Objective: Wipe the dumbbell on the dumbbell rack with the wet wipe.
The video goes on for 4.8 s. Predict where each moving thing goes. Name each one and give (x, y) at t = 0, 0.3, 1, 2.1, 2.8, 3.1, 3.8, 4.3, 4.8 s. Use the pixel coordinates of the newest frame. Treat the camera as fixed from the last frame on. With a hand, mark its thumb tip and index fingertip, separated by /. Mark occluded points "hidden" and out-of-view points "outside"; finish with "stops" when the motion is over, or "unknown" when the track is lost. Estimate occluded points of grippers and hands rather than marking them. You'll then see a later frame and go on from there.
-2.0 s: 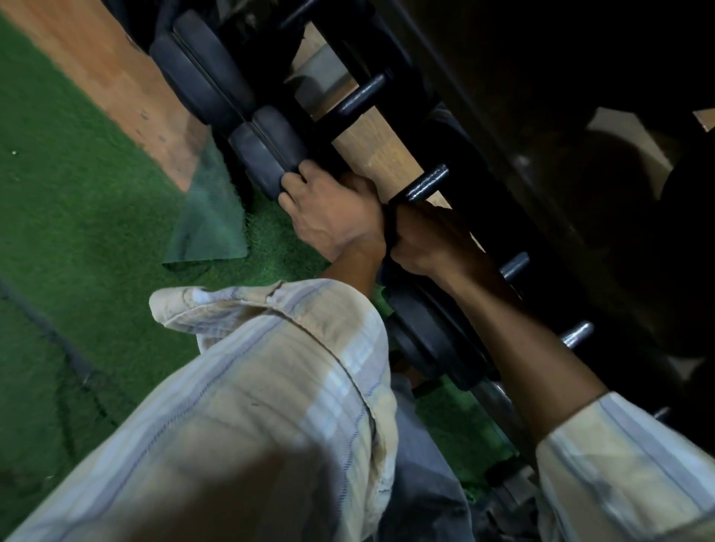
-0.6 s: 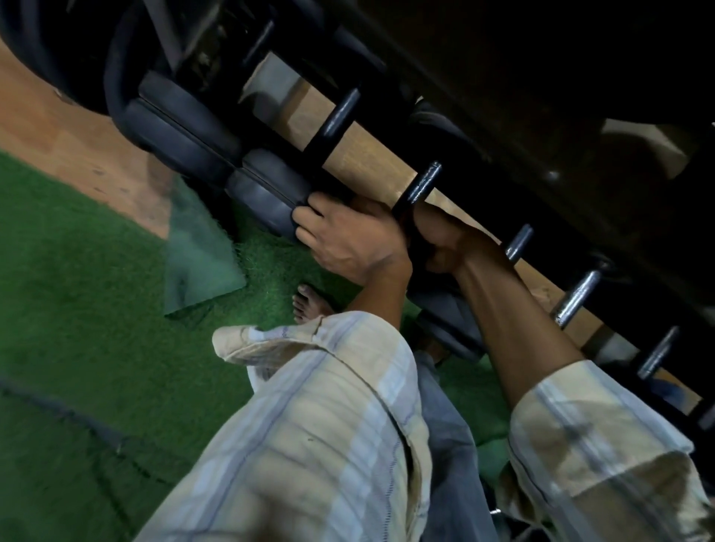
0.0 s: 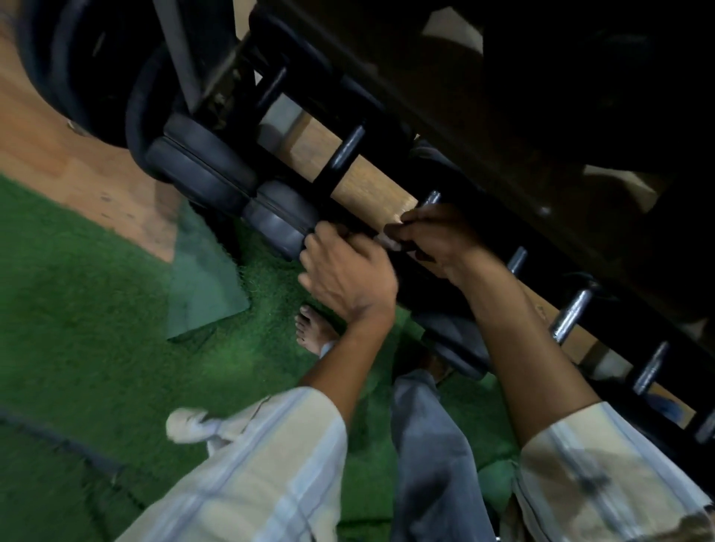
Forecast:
white wet wipe: (389, 238) (351, 181) hidden hidden (345, 140) (358, 145) (324, 170) (338, 155) (352, 140)
left hand: (355, 243)/(342, 237) (298, 214)/(287, 208) (275, 172)/(262, 169) stops
right hand: (386, 231)/(397, 227) (355, 183)/(358, 172) (313, 164)/(312, 161) (344, 206)/(335, 206) (360, 157)/(369, 153) (363, 177)/(365, 140) (332, 217)/(297, 184) (308, 201)/(301, 183) (355, 188)/(360, 128)

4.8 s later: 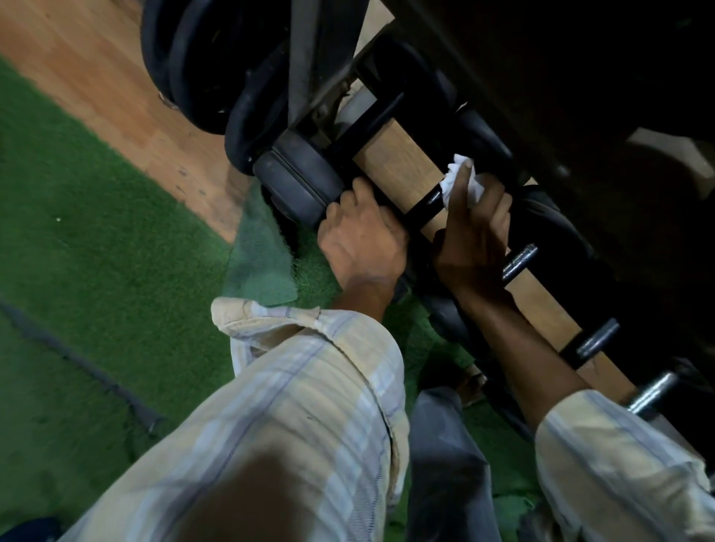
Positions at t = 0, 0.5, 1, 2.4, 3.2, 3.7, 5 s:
white wet wipe: (459, 181) (458, 179) (418, 198) (403, 212) (314, 137) (321, 134) (386, 105)
left hand: (379, 210)/(364, 201) (380, 210)/(362, 199) (380, 212)/(358, 193) (380, 210)/(360, 195) (265, 123)/(259, 123) (264, 121)/(263, 132) (268, 121)/(267, 133)
right hand: (451, 231)/(471, 170) (458, 190)/(459, 169) (415, 213)/(405, 208) (427, 209)/(410, 209) (347, 176)/(315, 147) (362, 177)/(329, 161) (378, 111)/(393, 101)

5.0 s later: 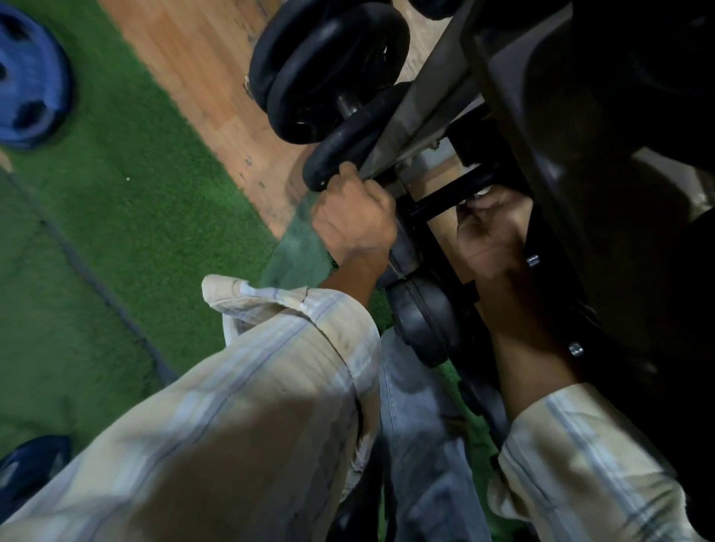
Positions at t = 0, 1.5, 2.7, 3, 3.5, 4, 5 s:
white wet wipe: (478, 194) hidden (460, 202) (466, 176) (430, 221) (427, 204) outside
left hand: (364, 185)/(356, 187) (364, 185)/(357, 186) (362, 183)/(355, 185) (362, 182)/(356, 184) (363, 184)/(355, 185) (361, 184)/(356, 189) outside
right hand: (469, 199)/(486, 193) (447, 175)/(453, 171) (436, 213)/(458, 193) (503, 167)/(480, 175) (431, 208)/(424, 216) (436, 208)/(439, 201) outside

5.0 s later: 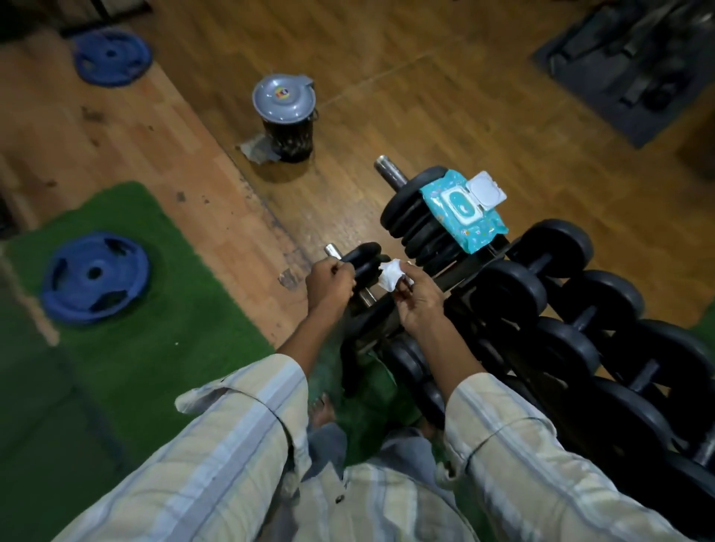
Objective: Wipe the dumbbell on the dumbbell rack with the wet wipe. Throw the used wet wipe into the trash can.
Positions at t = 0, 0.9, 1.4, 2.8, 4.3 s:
white wet wipe: (391, 275) (263, 125) (217, 40) outside hidden
left hand: (347, 271)/(352, 279) (221, 132)/(225, 140) (182, 35)/(190, 47) outside outside
right hand: (395, 267)/(396, 267) (263, 110)/(272, 114) (221, 29)/(227, 29) outside outside

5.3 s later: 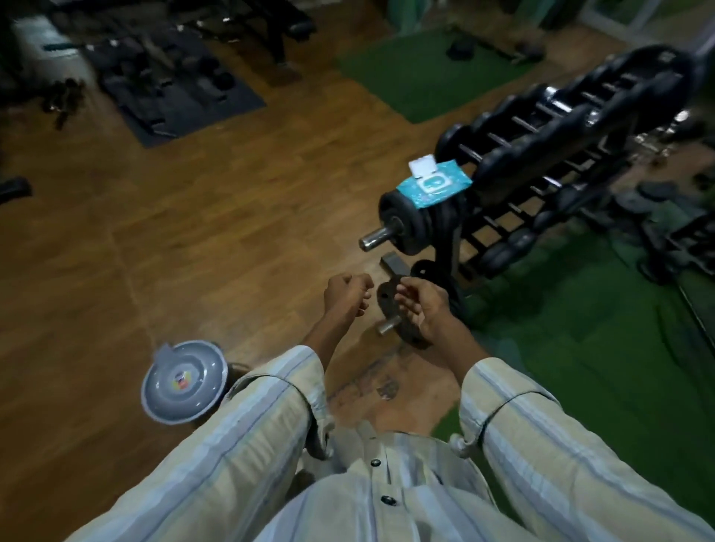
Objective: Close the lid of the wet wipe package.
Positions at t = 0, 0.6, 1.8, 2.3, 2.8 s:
left hand: (370, 285)/(369, 289) (471, 240)/(470, 243) (426, 190)/(431, 189) (422, 176)/(418, 191) (438, 179)/(410, 187)
right hand: (400, 284)/(400, 286) (494, 237)/(494, 239) (440, 168)/(435, 155) (446, 178)/(448, 176) (441, 188)/(446, 178)

